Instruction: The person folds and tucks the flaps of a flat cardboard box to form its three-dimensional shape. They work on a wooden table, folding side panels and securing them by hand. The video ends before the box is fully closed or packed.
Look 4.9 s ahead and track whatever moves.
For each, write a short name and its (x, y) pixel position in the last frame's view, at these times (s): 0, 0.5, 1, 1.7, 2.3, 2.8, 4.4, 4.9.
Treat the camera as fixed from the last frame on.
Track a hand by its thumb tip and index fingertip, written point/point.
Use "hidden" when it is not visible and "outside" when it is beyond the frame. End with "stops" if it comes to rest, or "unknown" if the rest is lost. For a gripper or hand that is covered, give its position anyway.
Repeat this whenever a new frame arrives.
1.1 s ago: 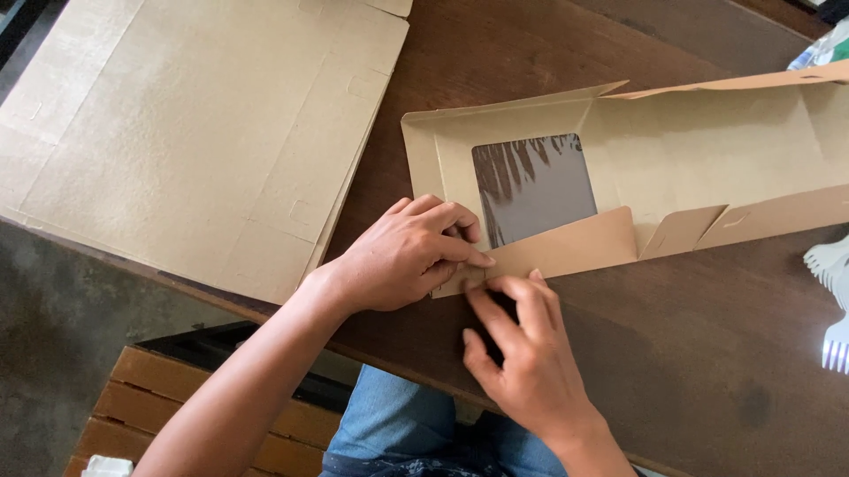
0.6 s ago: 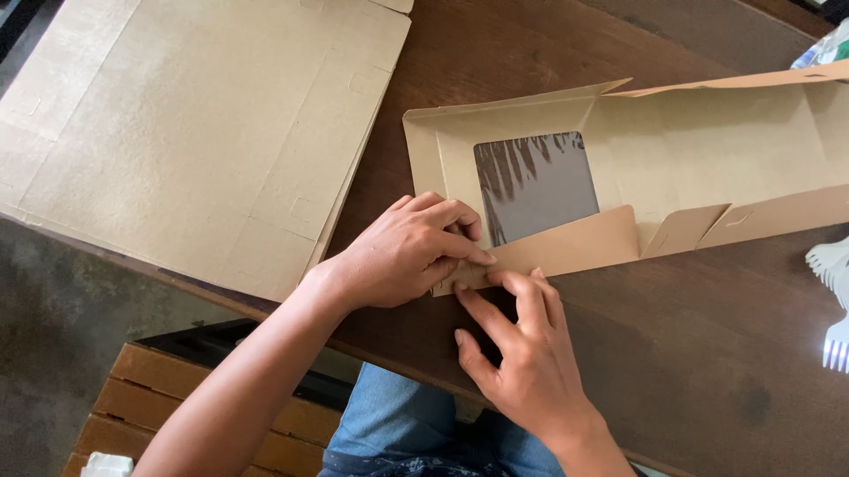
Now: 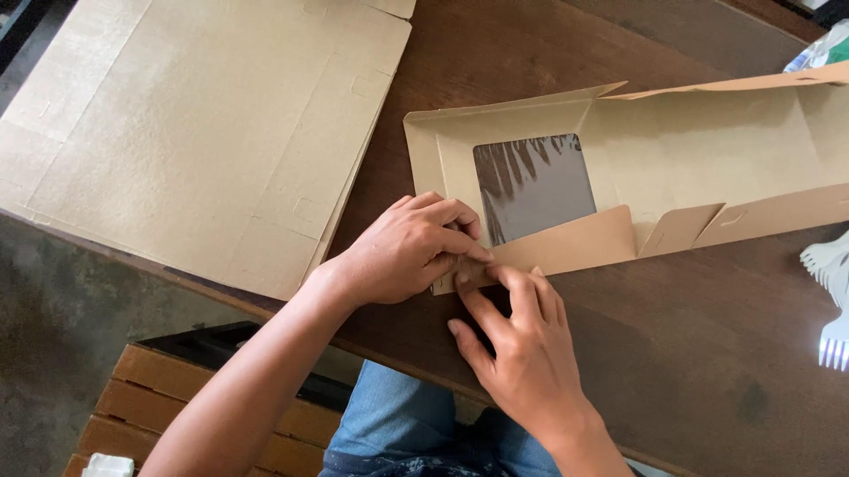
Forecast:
brown cardboard box with window: (650, 172) (648, 173) (650, 171) (653, 170) (660, 169) (669, 171) (577, 208) (523, 191)
left hand: (459, 255)/(490, 260) (456, 252)/(489, 261) (456, 250)/(488, 260) (452, 251)/(489, 259) (459, 251)/(486, 253) (468, 286)/(460, 269) (529, 204)/(496, 150) (484, 226)/(474, 157)
right hand: (457, 321)/(460, 282) (437, 334)/(441, 295) (434, 340)/(445, 296) (435, 341)/(448, 294) (433, 352)/(445, 296) (721, 300)/(738, 256) (560, 453)/(530, 420) outside

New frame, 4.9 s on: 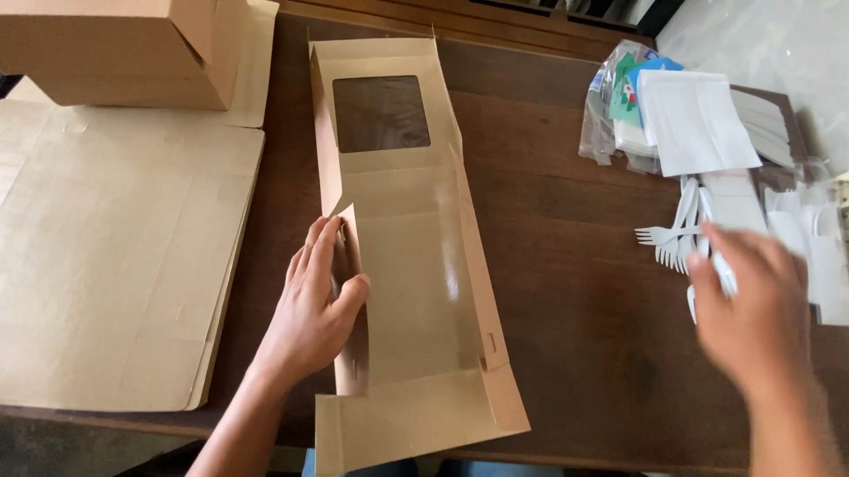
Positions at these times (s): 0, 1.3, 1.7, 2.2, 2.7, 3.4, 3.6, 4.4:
brown cardboard box with window: (405, 238) (407, 240) (405, 239) (402, 237) (400, 220) stops
white plastic fork: (699, 258) (699, 258) (692, 283) (712, 270) (720, 278) (725, 277) (765, 278) (751, 260)
bunch of white plastic forks: (682, 228) (682, 228) (682, 228) (682, 228) (682, 228) (694, 250) stops
left hand: (355, 284)/(339, 225) (359, 288)/(346, 228) (356, 289)/(342, 226) (349, 256)/(345, 200) (642, 245)/(656, 230) (641, 216)/(665, 232) (666, 223)/(688, 232) (659, 228)/(706, 221)
right hand: (693, 264)/(697, 233) (685, 308)/(680, 289) (695, 324)/(695, 291) (723, 285)/(719, 273) (674, 249)/(681, 247) (742, 329)/(742, 326) (778, 339)/(777, 335) (735, 286)/(733, 290)

